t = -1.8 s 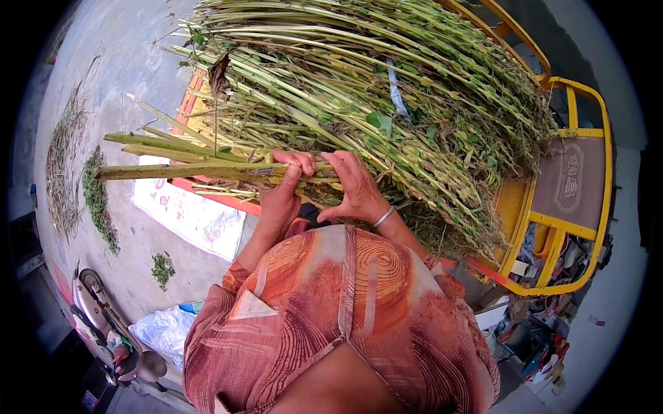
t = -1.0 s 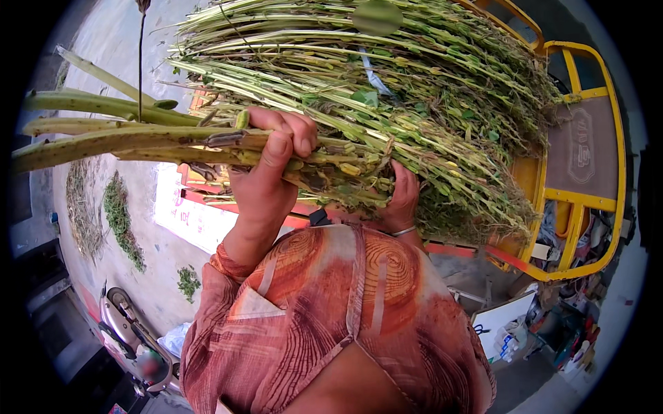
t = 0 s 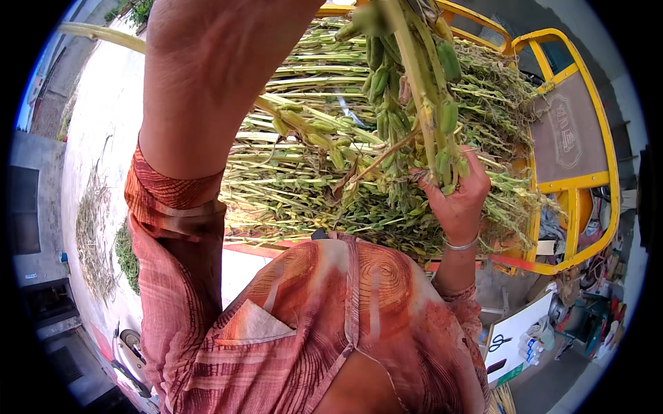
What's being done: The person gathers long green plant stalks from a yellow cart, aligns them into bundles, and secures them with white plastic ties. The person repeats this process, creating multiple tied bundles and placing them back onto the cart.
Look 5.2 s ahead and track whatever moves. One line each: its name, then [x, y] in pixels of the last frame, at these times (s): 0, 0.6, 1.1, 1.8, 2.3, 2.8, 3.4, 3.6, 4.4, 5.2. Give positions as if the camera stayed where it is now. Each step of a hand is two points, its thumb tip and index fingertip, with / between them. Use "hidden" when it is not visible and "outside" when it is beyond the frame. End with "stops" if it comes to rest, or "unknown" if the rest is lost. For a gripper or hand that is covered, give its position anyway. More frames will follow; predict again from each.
bundle of green sesame stalks: [409, 72] [413, 53] [455, 19] outside [338, 66] [320, 54] [324, 62] [326, 64] [326, 65] [335, 63]
pale blue-white plastic tie: [348, 111] [348, 111] [348, 111] [348, 111] [348, 111] [348, 111] [348, 111] [348, 111] [348, 111] [344, 87]
right hand: [423, 176]/[439, 153] [450, 44]/outside [359, 189]/[359, 171] [458, 127]/[419, 45] [433, 87]/[417, 89] [346, 79]/[338, 21] [337, 67]/[335, 38] [338, 67]/[336, 38] [333, 69]/[334, 40] [344, 92]/[352, 97]

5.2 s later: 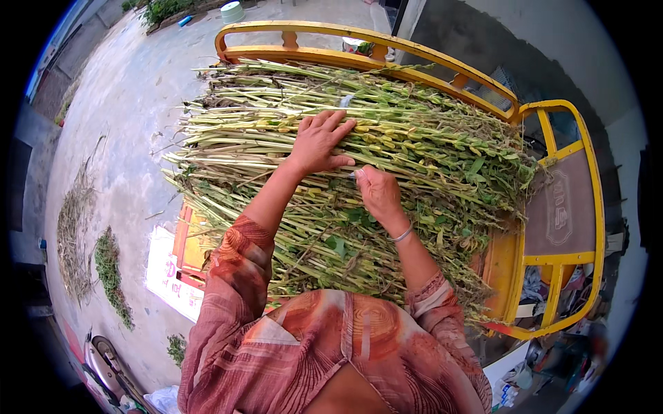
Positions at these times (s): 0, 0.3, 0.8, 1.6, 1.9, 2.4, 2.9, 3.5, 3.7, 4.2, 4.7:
bundle of green sesame stalks: [350, 140] [343, 132] [343, 127] [349, 154] [352, 160] [345, 171] [338, 176] [335, 183] [334, 182] [337, 178] [343, 178]
pale blue-white plastic tie: [357, 174] [343, 129] [356, 140] [345, 143] [348, 152] [356, 173] [364, 182] [366, 180] [363, 181] [358, 182] [351, 181]
left hand: [350, 162]/[354, 122] [352, 147]/[345, 139] [351, 141]/[344, 139] [346, 152]/[345, 146] [351, 161]/[344, 155] [357, 179]/[354, 172] [365, 190]/[353, 184] [361, 190]/[357, 181] [360, 191]/[355, 183] [358, 192]/[349, 182] [354, 185]/[346, 179]
right hand: [355, 176]/[362, 181] [341, 121]/[351, 127] [349, 100]/[344, 100] [356, 146]/[359, 149] [358, 156]/[362, 160] [356, 180]/[359, 182] [365, 193]/[364, 201] [357, 190]/[360, 194] [360, 188]/[366, 188] [356, 190]/[358, 196] [354, 197]/[362, 197]

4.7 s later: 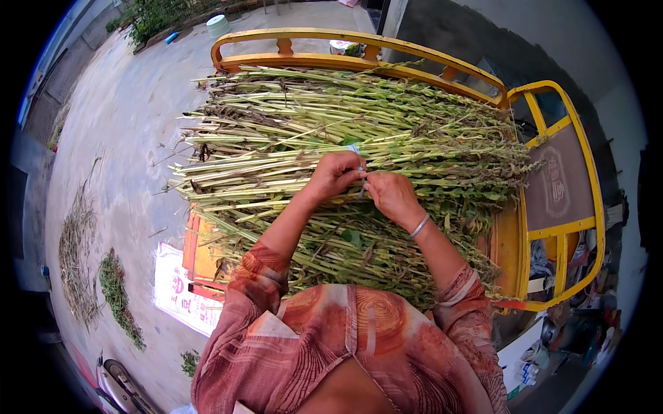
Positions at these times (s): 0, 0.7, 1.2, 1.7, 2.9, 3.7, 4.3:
bundle of green sesame stalks: [354, 171] [362, 163] [356, 165] [358, 169] [355, 167] [359, 158] [354, 155]
pale blue-white plastic tie: [363, 172] [358, 166] [353, 163] [354, 161] [358, 167] [366, 155] [360, 153]
left hand: [365, 176]/[358, 171] [356, 147]/[349, 144] [355, 145]/[348, 142] [362, 190]/[358, 182] [350, 170]/[351, 167] [359, 158]/[358, 153] [359, 154]/[358, 154]
right hand: [367, 187]/[374, 186] [362, 179]/[364, 182] [351, 189]/[353, 190] [348, 186]/[351, 187] [366, 173]/[366, 185] [388, 139]/[388, 155] [378, 143]/[378, 156]

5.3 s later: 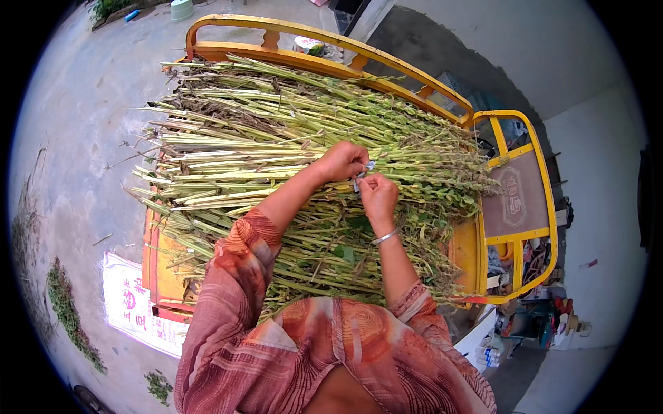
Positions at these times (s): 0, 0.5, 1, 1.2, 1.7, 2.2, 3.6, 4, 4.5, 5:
bundle of green sesame stalks: [342, 174] [341, 174] [337, 169] [337, 170] [345, 169] [352, 170] [363, 176] stops
left hand: [362, 168]/[363, 165] [361, 166]/[363, 163] [363, 164]/[364, 162] [363, 164]/[362, 161] [364, 158]/[358, 157] [363, 162]/[356, 162] [360, 183]/[356, 177] [361, 179]/[356, 176] stops
right hand: [358, 179]/[363, 180] [361, 171]/[371, 170] [365, 172]/[372, 167] [367, 176]/[371, 171] [366, 183]/[373, 186] [355, 200]/[359, 201] [361, 170]/[363, 181] [370, 179]/[372, 181] [363, 189]/[367, 190] [368, 165]/[366, 162]

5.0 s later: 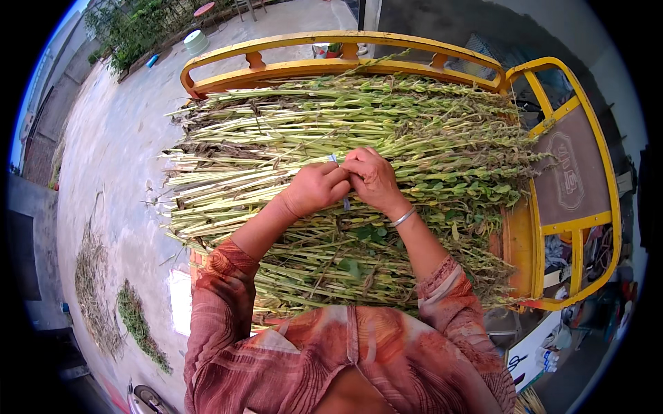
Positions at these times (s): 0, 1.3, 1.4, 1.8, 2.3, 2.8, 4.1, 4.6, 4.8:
bundle of green sesame stalks: [347, 181] [355, 184] [358, 184] [362, 191] [354, 182] [359, 172] [286, 273] [204, 304] [197, 308]
pale blue-white plastic tie: [342, 178] [342, 191] [344, 206] [344, 206] [344, 206] [340, 199] [254, 392] [236, 396] [227, 381]
left hand: [338, 190]/[337, 187] [331, 218]/[332, 199] [330, 219]/[320, 183] [311, 228]/[311, 208] [305, 228]/[305, 208] [335, 219]/[328, 174] outside [235, 413]/[213, 412] [224, 396]/[211, 392]
right hand: [351, 172]/[347, 169] [359, 177]/[357, 173] [347, 157]/[344, 151] [307, 138]/[318, 136] [438, 144]/[441, 120] [400, 215]/[370, 210] [301, 373]/[267, 350] [207, 392]/[208, 382] [197, 375]/[202, 369]

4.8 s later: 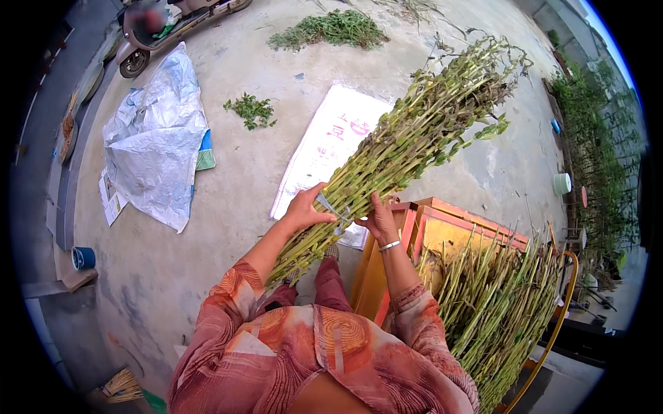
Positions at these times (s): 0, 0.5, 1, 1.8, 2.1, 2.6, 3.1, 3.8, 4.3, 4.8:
bundle of green sesame stalks: [388, 160] [348, 157] [348, 157] [348, 157] [348, 157] hidden hidden hidden hidden hidden
pale blue-white plastic tie: [334, 210] [344, 164] hidden hidden hidden hidden hidden hidden hidden hidden
left hand: [333, 223]/[328, 186] [299, 226]/[288, 221] [257, 273]/[255, 277] [328, 269]/[322, 266] [367, 301]/[359, 295] [392, 313]/[387, 309] [396, 324]/[392, 319] [381, 352]/[378, 344] [396, 379]/[401, 370] outside
right hand: [375, 192]/[367, 189] [349, 231]/[353, 233] [361, 287]/[360, 290] [333, 378]/[329, 376] [344, 384]/[339, 379] [342, 394]/[338, 385] [345, 391]/[340, 389] outside outside outside

